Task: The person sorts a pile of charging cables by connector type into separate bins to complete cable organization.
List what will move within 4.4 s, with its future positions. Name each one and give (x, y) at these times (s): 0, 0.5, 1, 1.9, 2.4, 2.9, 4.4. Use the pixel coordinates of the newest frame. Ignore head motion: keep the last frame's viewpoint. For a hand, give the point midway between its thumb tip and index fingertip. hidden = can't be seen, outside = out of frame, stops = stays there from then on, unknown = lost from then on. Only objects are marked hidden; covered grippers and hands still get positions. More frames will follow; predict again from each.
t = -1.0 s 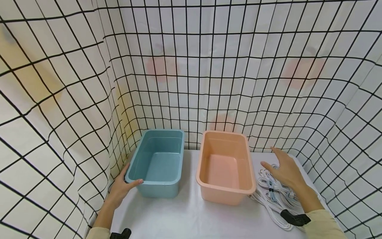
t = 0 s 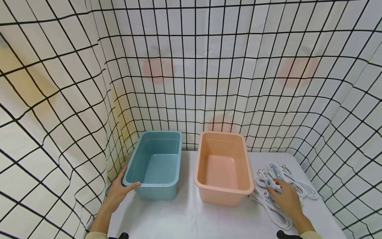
light blue cable with black tie: (268, 189) (270, 190) (269, 189) (271, 183) (271, 173) (266, 158) (223, 135)
right hand: (272, 182) (272, 191) (273, 191) (276, 183) (274, 173) (270, 160) (227, 136)

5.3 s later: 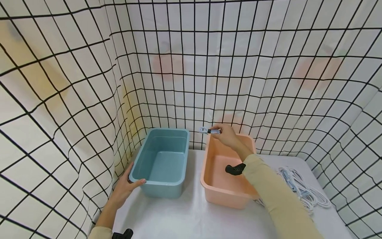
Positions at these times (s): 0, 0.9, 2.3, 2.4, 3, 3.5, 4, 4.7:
light blue cable with black tie: (209, 131) (175, 135) (176, 153) stops
right hand: (213, 132) (182, 127) (204, 133) (207, 133) (224, 134) (238, 140) (250, 144) (272, 154)

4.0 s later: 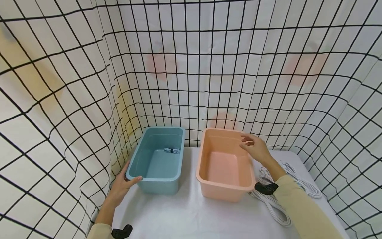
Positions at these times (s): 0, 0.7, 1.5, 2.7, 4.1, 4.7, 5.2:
light blue cable with white tie: (292, 188) (292, 188) (292, 188) (292, 190) (287, 175) (274, 156) (265, 148)
right hand: (242, 139) (264, 148) (285, 167) (291, 188) (295, 177) (283, 159) (273, 149)

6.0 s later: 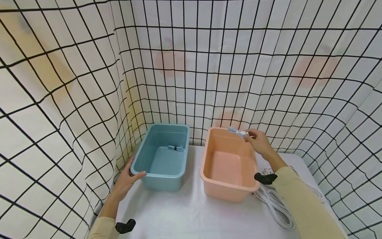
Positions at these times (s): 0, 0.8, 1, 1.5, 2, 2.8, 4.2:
light blue cable with white tie: (238, 132) (215, 127) (210, 125) (194, 125) (179, 124) (165, 149) (165, 149)
right hand: (245, 133) (223, 127) (217, 126) (202, 124) (186, 123) (192, 126) (212, 130)

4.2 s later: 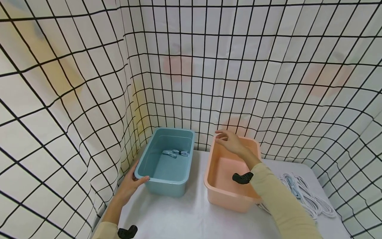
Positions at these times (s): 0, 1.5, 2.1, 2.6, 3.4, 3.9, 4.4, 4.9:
right hand: (218, 136) (257, 144) (280, 158) (293, 168) (299, 185) (299, 190) (298, 192) (301, 188)

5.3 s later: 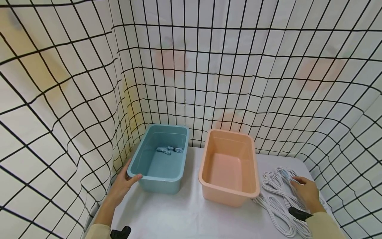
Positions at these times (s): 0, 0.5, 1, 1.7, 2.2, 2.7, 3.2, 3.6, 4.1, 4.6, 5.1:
light blue bundled cable: (289, 176) (288, 169) (285, 163) (278, 154) (264, 146) (248, 140) (239, 137) (229, 134) (213, 128) (194, 127) (180, 124)
right hand: (294, 178) (292, 171) (288, 164) (281, 155) (268, 147) (251, 142) (243, 139) (233, 137) (217, 130) (199, 129) (185, 126)

